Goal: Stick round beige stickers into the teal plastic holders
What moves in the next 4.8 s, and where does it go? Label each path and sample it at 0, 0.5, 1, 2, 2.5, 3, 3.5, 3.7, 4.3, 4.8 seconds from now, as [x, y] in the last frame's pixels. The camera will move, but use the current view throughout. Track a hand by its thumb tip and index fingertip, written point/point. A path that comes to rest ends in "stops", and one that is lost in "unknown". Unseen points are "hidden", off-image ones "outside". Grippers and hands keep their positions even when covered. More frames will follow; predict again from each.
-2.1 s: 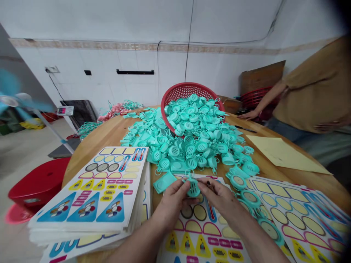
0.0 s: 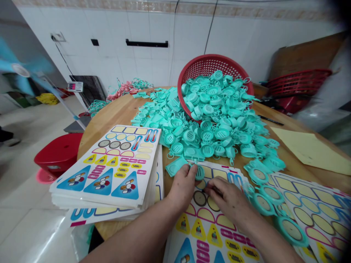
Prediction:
teal round plastic holder: [199, 173] [198, 173] [199, 173] [200, 173] [202, 171] [201, 168] [199, 166] stops
round beige sticker: [201, 184] [201, 184] [201, 184] [201, 184] [216, 185] [217, 183] [215, 183] [213, 179] [214, 179] [216, 180]
left hand: [199, 165]/[196, 173] [200, 165]/[195, 173] [201, 165]/[196, 174] [201, 165]/[196, 174] [199, 162]/[202, 167] [197, 161]/[203, 164] [195, 161]/[204, 164] [191, 159]/[202, 163] [190, 158]/[202, 161] [194, 158]/[204, 163]
right hand: [210, 188]/[209, 193] [208, 186]/[207, 192] [206, 187]/[205, 192] [203, 190]/[206, 193] [222, 179]/[226, 183] [227, 176]/[225, 179] [230, 174]/[222, 171] [224, 176]/[221, 175] [222, 178]/[219, 182] [223, 178]/[220, 183]

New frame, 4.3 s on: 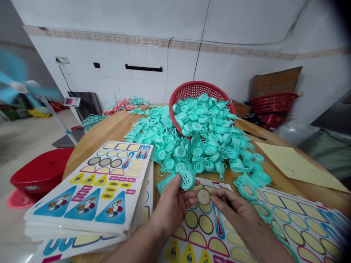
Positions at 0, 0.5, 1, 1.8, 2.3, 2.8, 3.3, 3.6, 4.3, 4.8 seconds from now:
teal round plastic holder: [187, 180] [188, 182] [198, 192] [205, 199] [205, 200] [205, 200] [205, 200] [205, 201] [204, 201] [212, 197]
round beige sticker: [203, 197] [205, 198] [214, 197] [206, 199] [205, 200] [205, 200] [205, 201] [205, 201] [204, 200] [211, 197]
left hand: [180, 175]/[191, 179] [184, 175]/[193, 180] [195, 182]/[199, 186] [198, 187]/[203, 189] [199, 188]/[204, 187] [199, 189]/[204, 189] [199, 189]/[204, 189] [201, 190]/[205, 190] [210, 196]/[204, 183] [212, 197]/[199, 181]
right hand: [210, 196]/[209, 200] [211, 196]/[210, 201] [219, 193]/[219, 201] [212, 196]/[212, 203] [211, 197]/[210, 203] [211, 197]/[212, 204] [211, 198]/[211, 204] [213, 201]/[210, 203] [208, 196]/[203, 195] [215, 190]/[210, 192]

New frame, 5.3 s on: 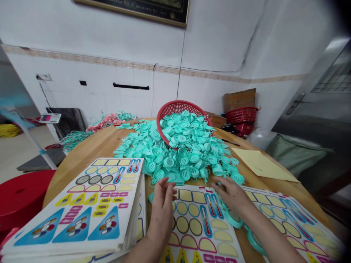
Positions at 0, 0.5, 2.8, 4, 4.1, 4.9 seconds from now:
teal round plastic holder: [220, 187] hidden [216, 196] [216, 196] hidden hidden
teal round plastic holder: hidden [198, 170] [172, 194] [179, 192] [178, 193] [174, 196]
round beige sticker: hidden hidden [172, 209] [191, 198] [193, 198] [189, 202]
left hand: [172, 184]/[169, 179] [180, 186]/[180, 188] [172, 187]/[172, 190] [177, 184]/[180, 187] [181, 187]/[182, 188] [189, 197]/[179, 189]
right hand: [212, 183]/[210, 181] [198, 170]/[198, 172] [181, 216]/[178, 218] [197, 195]/[201, 199] [198, 194]/[203, 198] [199, 193]/[197, 194]

